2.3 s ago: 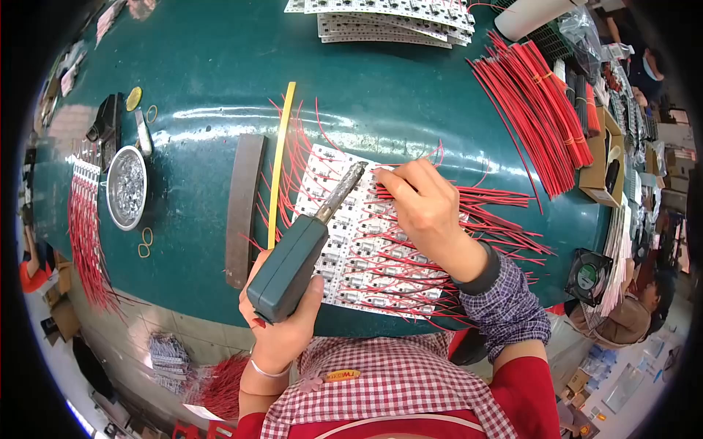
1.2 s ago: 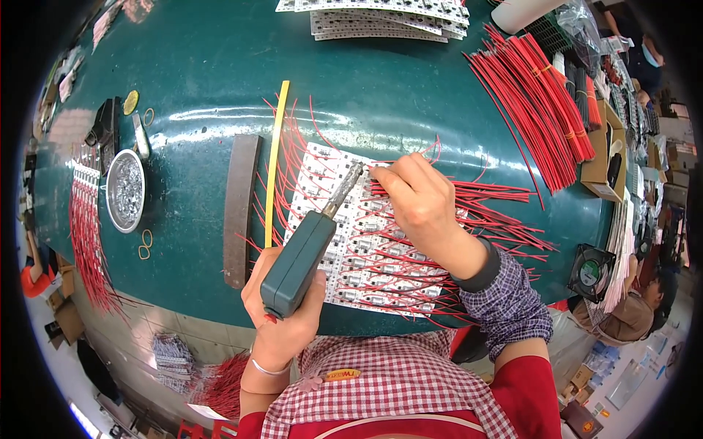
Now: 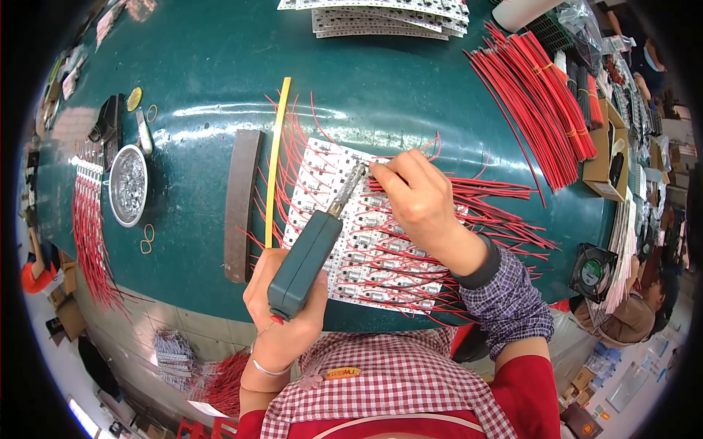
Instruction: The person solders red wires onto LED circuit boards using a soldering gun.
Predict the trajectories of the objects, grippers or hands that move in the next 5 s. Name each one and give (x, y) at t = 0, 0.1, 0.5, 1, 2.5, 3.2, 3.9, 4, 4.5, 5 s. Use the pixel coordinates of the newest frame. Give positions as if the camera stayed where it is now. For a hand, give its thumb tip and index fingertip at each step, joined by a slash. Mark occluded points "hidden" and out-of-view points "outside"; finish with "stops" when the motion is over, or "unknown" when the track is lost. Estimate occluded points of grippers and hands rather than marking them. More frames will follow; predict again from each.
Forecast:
dark green soldering gun: (311, 252) (314, 254) (324, 258) (247, 259) (308, 267) (306, 268) (313, 275) (318, 277) (313, 276) (308, 277)
handful of red and black wires: (461, 188) (462, 188) (460, 190) (462, 190) (463, 209) (461, 208) stops
left hand: (315, 274)/(307, 262) (316, 278)/(307, 265) (321, 281)/(314, 267) (283, 298)/(253, 249) (321, 293)/(311, 274) (317, 291)/(311, 278) (321, 297)/(315, 284) (325, 298)/(317, 286) (323, 300)/(316, 291) (324, 297)/(316, 285)
right hand: (389, 182)/(378, 167) (389, 182)/(376, 166) (390, 185)/(376, 165) (391, 185)/(383, 166) (384, 201)/(376, 186) (394, 199)/(372, 183) (383, 200)/(375, 186) (382, 200)/(375, 187) (382, 202)/(370, 183) (381, 201)/(369, 182)

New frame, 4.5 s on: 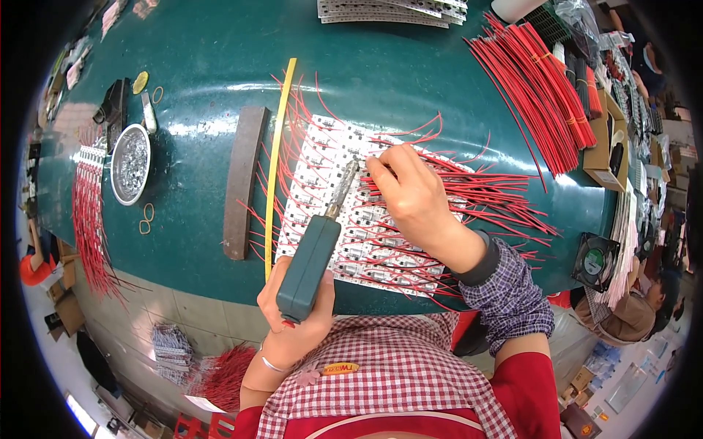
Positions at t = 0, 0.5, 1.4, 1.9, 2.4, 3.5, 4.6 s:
dark green soldering gun: (313, 255) (308, 255) (297, 260) (308, 251) (319, 249) (264, 271) (309, 270)
handful of red and black wires: (459, 187) (458, 186) (458, 186) (460, 188) (459, 186) (462, 196) (461, 201)
left hand: (323, 280)/(316, 269) (324, 277)/(316, 263) (319, 278)/(307, 260) (326, 274)/(314, 259) (329, 273)/(321, 261) (288, 290)/(265, 266) (320, 292)/(312, 279)
right hand: (384, 181)/(372, 161) (383, 180)/(372, 160) (382, 181)/(378, 165) (383, 180)/(374, 163) (384, 180)/(374, 163) (396, 190)/(371, 161) (396, 195)/(370, 177)

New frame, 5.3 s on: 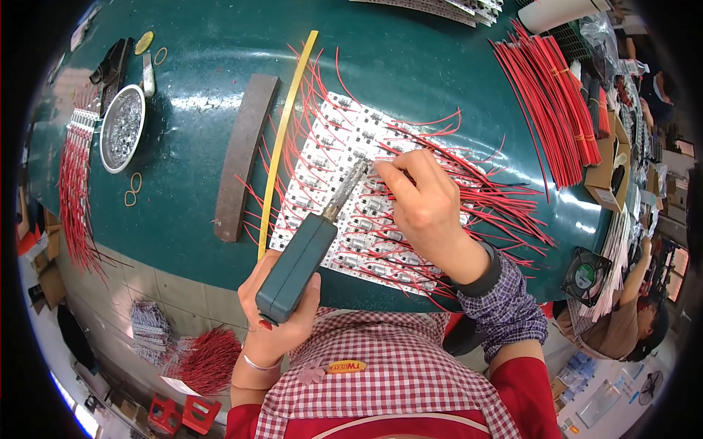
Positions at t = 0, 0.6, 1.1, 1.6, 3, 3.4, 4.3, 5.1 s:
dark green soldering gun: (304, 255) (306, 267) (313, 265) (299, 269) (301, 270) (310, 265) (315, 263) (290, 273)
left hand: (311, 282)/(304, 267) (313, 290)/(309, 275) (317, 290)/(312, 277) (310, 291)/(305, 280) (316, 291)/(307, 273) (321, 288)/(316, 273) (323, 288)/(316, 277) (310, 291)/(297, 272)
right hand: (404, 186)/(381, 164) (390, 186)/(383, 167) (385, 188)/(382, 169) (386, 189)/(380, 169) (387, 192)/(379, 171) (386, 193)/(379, 170) (384, 190)/(380, 167) (403, 189)/(384, 166)

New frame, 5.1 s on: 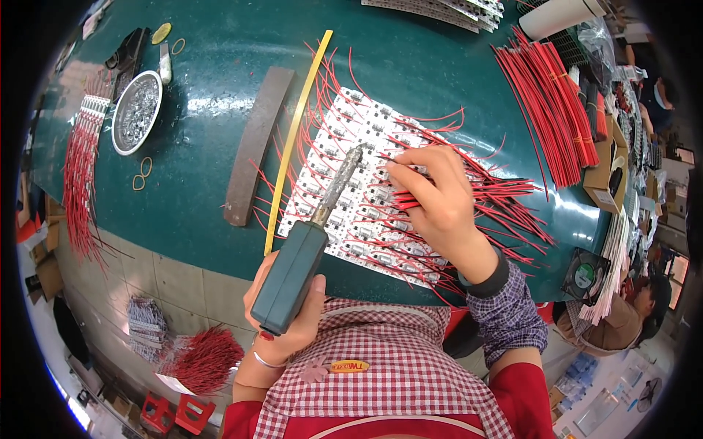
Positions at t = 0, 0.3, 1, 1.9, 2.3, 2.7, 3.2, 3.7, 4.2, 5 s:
dark green soldering gun: (297, 261) (286, 262) (295, 267) (308, 261) (310, 261) (299, 270) (315, 266) (320, 267) (287, 277) (286, 273)
handful of red and black wires: (478, 191) (467, 198) (469, 207) (462, 209) (462, 209) (462, 209) (461, 208) (461, 208) (460, 207) (462, 213)
left hand: (316, 280)/(305, 260) (309, 279)/(294, 256) (312, 285)/(302, 265) (317, 284)/(310, 268) (317, 282)/(310, 269) (310, 290)/(305, 276) (321, 288)/(314, 276) (322, 294)/(315, 279) (308, 293)/(296, 276) (307, 294)/(293, 273)
right hand: (410, 182)/(394, 157) (403, 188)/(391, 143) (403, 203)/(383, 168) (389, 198)/(383, 177) (386, 197)/(380, 176) (388, 197)/(383, 176) (388, 199)/(380, 176) (386, 198)/(379, 178) (391, 196)/(380, 177) (399, 215)/(372, 186)

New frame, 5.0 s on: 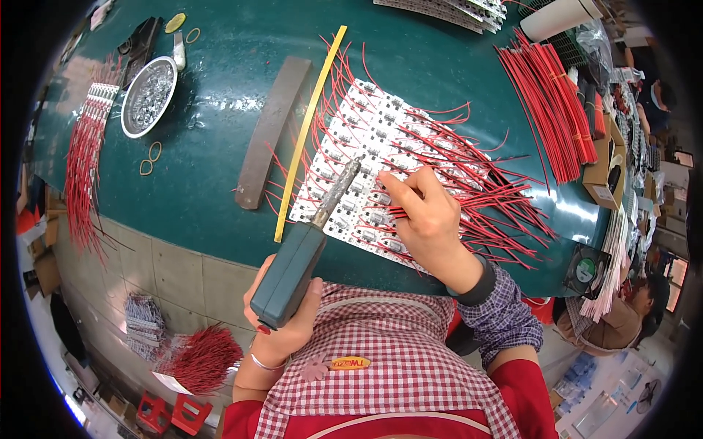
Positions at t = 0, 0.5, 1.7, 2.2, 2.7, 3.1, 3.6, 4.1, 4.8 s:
dark green soldering gun: (295, 260) (298, 262) (304, 268) (318, 270) (285, 286) (312, 274) (321, 271) (302, 278) (289, 281)
handful of red and black wires: (469, 202) (469, 202) (464, 200) (463, 201) (462, 200) (463, 201) (460, 200) (460, 200) (462, 218)
left hand: (316, 281)/(303, 260) (317, 283)/(308, 264) (313, 290)/(309, 279) (322, 294)/(317, 284) (310, 299)/(299, 279) (322, 295)/(315, 277) (322, 294)/(318, 277) (315, 295)/(310, 281) (309, 293)/(297, 275)
right hand: (407, 204)/(383, 174) (406, 201)/(384, 177) (390, 203)/(385, 182) (388, 205)/(383, 182) (391, 203)/(384, 183) (390, 201)/(382, 183) (389, 203)/(383, 183) (390, 203)/(382, 182) (408, 216)/(378, 182)

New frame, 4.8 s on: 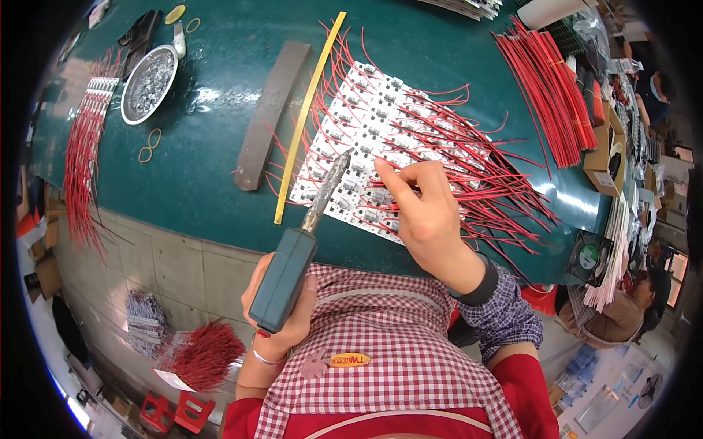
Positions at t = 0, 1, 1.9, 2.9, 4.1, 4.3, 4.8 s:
dark green soldering gun: (289, 267) (307, 263) (286, 269) (297, 275) (91, 372) (184, 283) (208, 271)
handful of red and black wires: (465, 198) (460, 196) (458, 194) (455, 194) (454, 194) (468, 209) (437, 211)
left hand: (309, 279)/(297, 260) (314, 284)/(308, 271) (298, 287)/(294, 274) (306, 295)/(306, 284) (126, 334)/(90, 306) (226, 298)/(188, 268) (246, 286)/(214, 259)
right hand: (410, 197)/(379, 162) (398, 203)/(374, 178) (394, 200)/(378, 181) (396, 203)/(373, 177) (390, 200)/(377, 180) (405, 210)/(387, 192) (367, 211)/(346, 196)

